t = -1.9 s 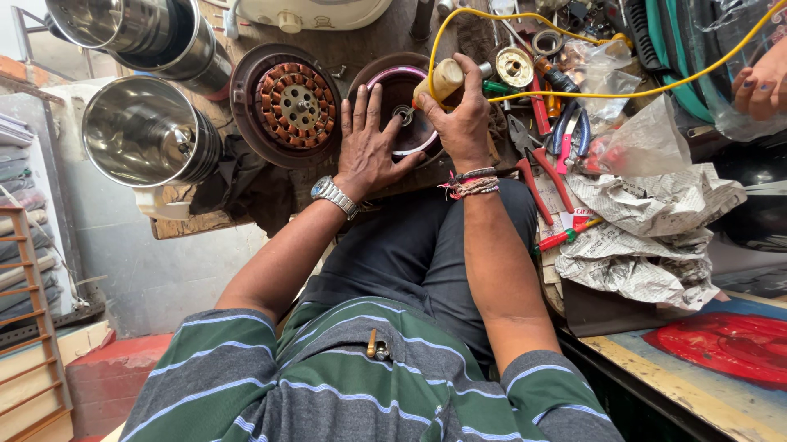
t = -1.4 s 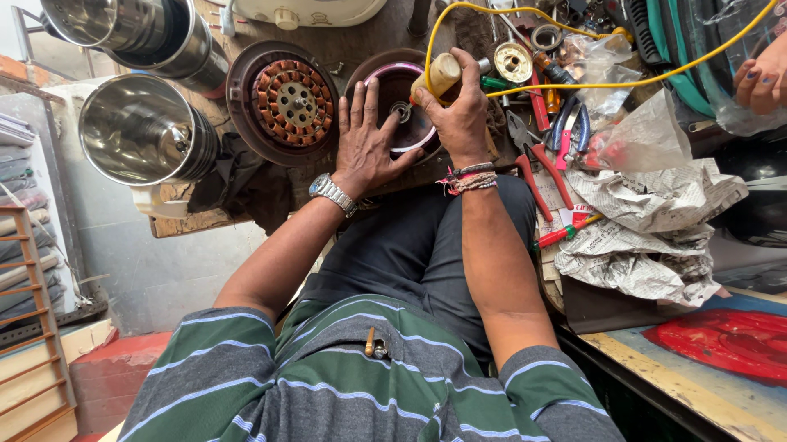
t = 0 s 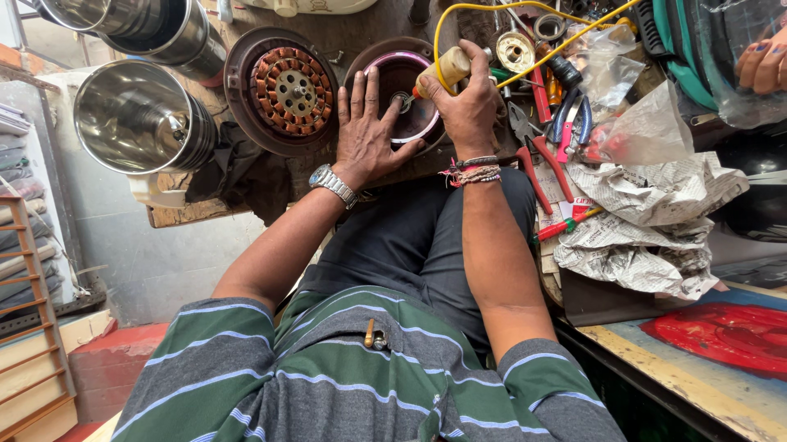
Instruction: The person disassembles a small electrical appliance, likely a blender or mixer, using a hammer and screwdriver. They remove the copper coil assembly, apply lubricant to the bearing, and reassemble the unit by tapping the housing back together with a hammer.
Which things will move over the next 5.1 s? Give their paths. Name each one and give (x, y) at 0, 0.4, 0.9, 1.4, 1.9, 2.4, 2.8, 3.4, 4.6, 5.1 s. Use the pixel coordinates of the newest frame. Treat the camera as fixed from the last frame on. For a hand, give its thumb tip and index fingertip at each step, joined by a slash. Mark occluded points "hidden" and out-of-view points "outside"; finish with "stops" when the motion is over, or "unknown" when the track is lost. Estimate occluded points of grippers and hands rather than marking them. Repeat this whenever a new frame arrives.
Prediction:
right hand: (420, 76)/(462, 43) (420, 78)/(461, 42) (419, 78)/(460, 41) (420, 77)/(461, 40) (419, 77)/(461, 39) (419, 78)/(460, 41) (417, 81)/(459, 43) (454, 57)/(486, 41) outside unknown

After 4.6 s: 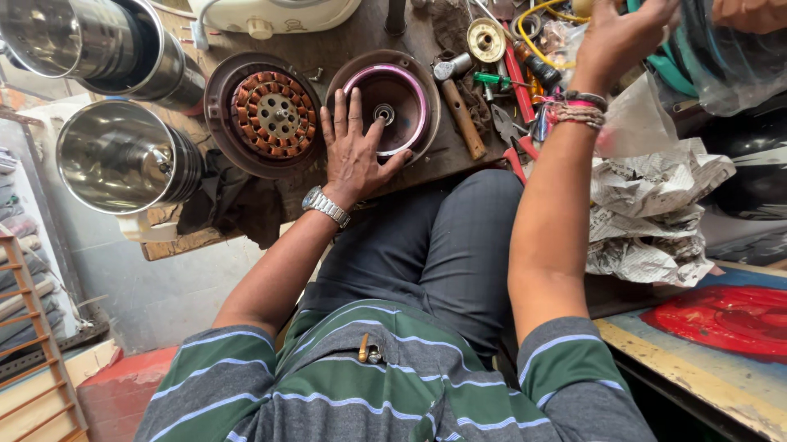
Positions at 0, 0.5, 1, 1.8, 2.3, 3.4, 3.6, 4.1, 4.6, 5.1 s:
left hand: (406, 151)/(382, 116) (407, 150)/(382, 114) (409, 149)/(384, 113) (398, 149)/(372, 119) (430, 44)/(434, 42) (448, 46)/(452, 34) (448, 46)/(452, 36) (410, 108)/(395, 107) (290, 150)/(277, 135) (237, 122)/(203, 109)

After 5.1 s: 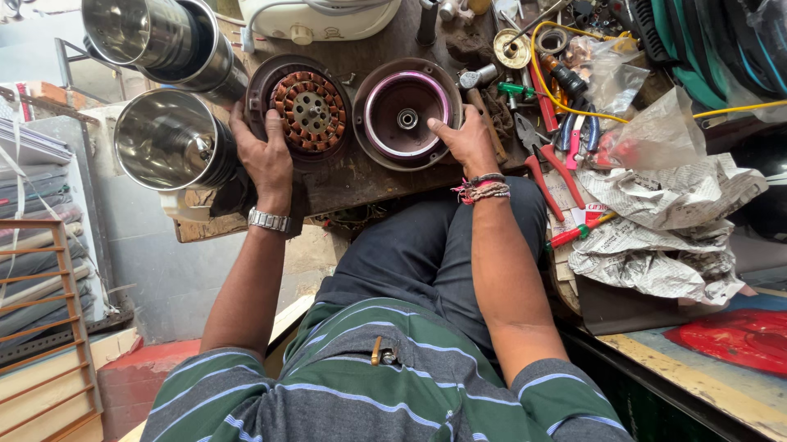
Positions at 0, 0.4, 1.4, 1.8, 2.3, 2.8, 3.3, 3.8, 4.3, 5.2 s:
purple metal rotor ring: (407, 113) (407, 113) (406, 106) (418, 109) (425, 86) (326, 98) (305, 111) stops
round motor cover with bearing: (407, 115) (409, 116) (409, 108) (423, 111) (442, 129) stops
left hand: (272, 111)/(242, 97) (318, 135)/(306, 120) (436, 134)/(429, 130) (456, 140)/(437, 140) (426, 66)/(418, 76) (294, 68)/(288, 74) (278, 88)/(258, 91) stops
right hand: (431, 122)/(454, 109) (445, 111)/(466, 88) (461, 89)/(472, 78) (468, 94)/(474, 86) (461, 96)/(486, 60) (370, 136)/(368, 106) (331, 156)/(340, 113) (333, 173)/(344, 119) (341, 170)/(347, 120) (339, 147)/(344, 120)

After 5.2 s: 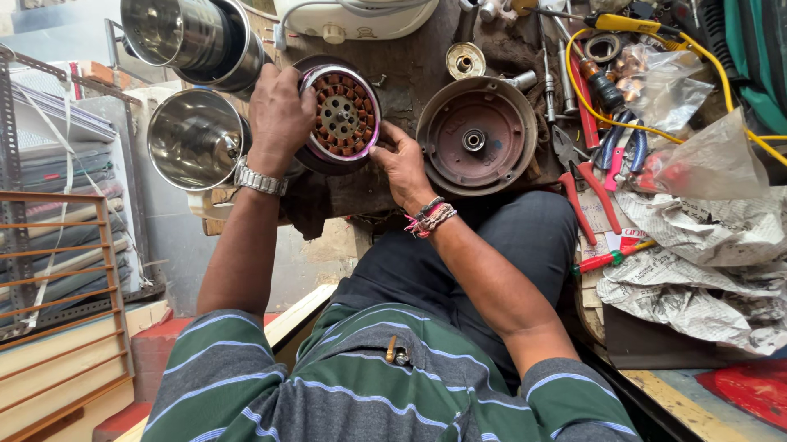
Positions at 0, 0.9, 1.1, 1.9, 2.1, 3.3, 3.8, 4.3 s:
purple metal rotor ring: (338, 113) (337, 113) (355, 117) (385, 117) (384, 116) (360, 116) (339, 112) (341, 112)
motor housing half with copper coil stator: (336, 115) (335, 114) (351, 117) (381, 120) (381, 118) (353, 110) (335, 111) (337, 112)
left hand: (309, 90)/(294, 87) (313, 87)/(298, 64) (342, 96)/(320, 59) (377, 84)/(386, 69) (373, 82)/(379, 69) (349, 78)/(349, 58) (313, 69)/(308, 67) (305, 62)/(311, 69)
right hand: (368, 148)/(374, 121) (356, 163)/(388, 103) (348, 173)/(392, 82) (363, 152)/(410, 73) (358, 149)/(410, 74) (376, 139)/(400, 100) (369, 177)/(376, 126) (371, 189)/(377, 126)

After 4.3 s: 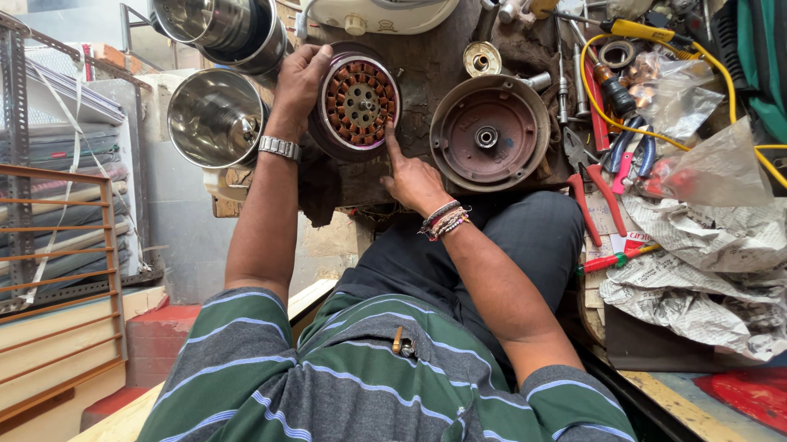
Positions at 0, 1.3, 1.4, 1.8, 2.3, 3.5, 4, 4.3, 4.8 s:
purple metal rotor ring: (360, 103) (396, 104) (403, 97) (399, 97) (397, 94) (421, 92) (426, 98) (416, 97) (394, 112)
motor housing half with copper coil stator: (355, 103) (391, 102) (398, 94) (394, 94) (394, 93) (408, 93) (409, 99) (404, 96) (389, 110)
left hand: (328, 51)/(333, 58) (406, 62)/(390, 44) (412, 58)/(392, 23) (395, 57)/(372, 3) (385, 52)/(371, 8) (362, 119)/(349, 99) (374, 111)/(380, 106) (368, 95)/(385, 90) (366, 93)/(383, 97)
right hand: (384, 181)/(394, 119) (480, 101)/(473, 102) (488, 97)/(485, 96) (560, 98)/(572, 94) (539, 121)/(556, 120) (407, 139)/(437, 97) (412, 143)/(440, 102) (402, 148)/(434, 102) (522, 110)/(548, 94)

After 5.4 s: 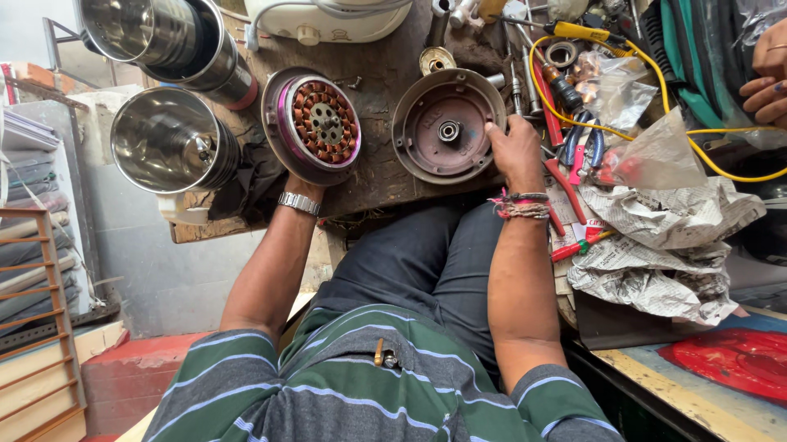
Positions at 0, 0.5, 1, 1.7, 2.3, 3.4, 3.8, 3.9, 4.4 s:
purple metal rotor ring: (320, 123) (319, 119) (319, 129) (314, 125) (365, 119) (425, 120) (465, 121) (465, 121) (429, 127)
round motor cover with bearing: (449, 126) (433, 123) (532, 62) (526, 114) (440, 116) (435, 127) (465, 123) (466, 123) (446, 126)
motor housing half with copper coil stator: (312, 125) (311, 123) (312, 132) (309, 125) (360, 121) (408, 129) (428, 125) (429, 125) (413, 127)
left hand: (298, 111)/(324, 97) (299, 113)/(325, 98) (296, 113)/(326, 99) (299, 105)/(347, 87) (351, 107)/(375, 95) (381, 107)/(394, 84) (399, 101)/(395, 84) (399, 100)/(394, 84) (391, 104)/(414, 90)
right hand: (488, 122)/(502, 122) (472, 133)/(476, 110) (579, 97)/(559, 66) (509, 96)/(469, 77) (479, 96)/(435, 87) (463, 103)/(422, 99) (476, 103)/(434, 93) (476, 103)/(434, 92) (477, 119)/(443, 90)

